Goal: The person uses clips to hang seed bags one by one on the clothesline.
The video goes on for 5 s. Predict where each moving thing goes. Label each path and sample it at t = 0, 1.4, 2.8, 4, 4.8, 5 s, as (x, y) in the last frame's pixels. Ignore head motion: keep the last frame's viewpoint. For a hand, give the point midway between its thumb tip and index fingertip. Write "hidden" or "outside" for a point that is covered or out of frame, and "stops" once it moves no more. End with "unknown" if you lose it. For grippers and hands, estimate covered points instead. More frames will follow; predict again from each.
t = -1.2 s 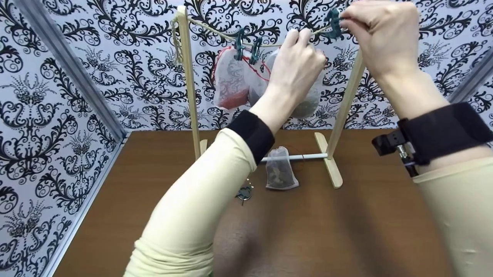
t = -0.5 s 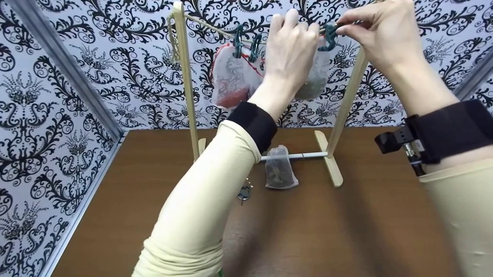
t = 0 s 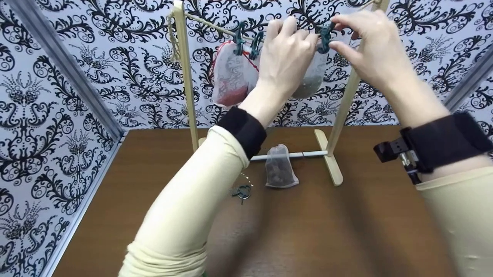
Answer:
mesh bag of brown seeds: (280, 167) (280, 167) (267, 206) (267, 216) (262, 197) (256, 189)
dark green clip: (243, 192) (246, 193) (261, 192) (283, 203) stops
left hand: (312, 41) (245, 199) (260, 198) (265, 203) (263, 186) (256, 180)
right hand: (331, 34) (279, 191) (272, 197) (288, 200) (292, 201) (293, 197)

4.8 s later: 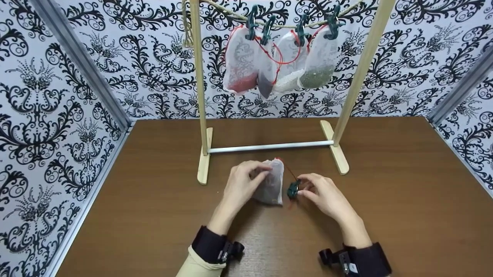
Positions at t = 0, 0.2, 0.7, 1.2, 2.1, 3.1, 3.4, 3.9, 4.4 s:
mesh bag of brown seeds: (270, 183) (264, 175) (254, 173) (251, 172) (244, 173) (203, 83) (213, 59) (226, 55) (228, 64)
dark green clip: (293, 190) (293, 188) (302, 175) (311, 164) (300, 155) (257, 25) (251, 10) (237, 17) (235, 24)
left hand: (271, 172) (265, 166) (251, 162) (250, 159) (242, 159) (195, 61) (200, 38) (218, 30) (222, 38)
right hand: (300, 188) (300, 184) (312, 174) (321, 164) (314, 153) (273, 28) (259, 6) (242, 9) (242, 25)

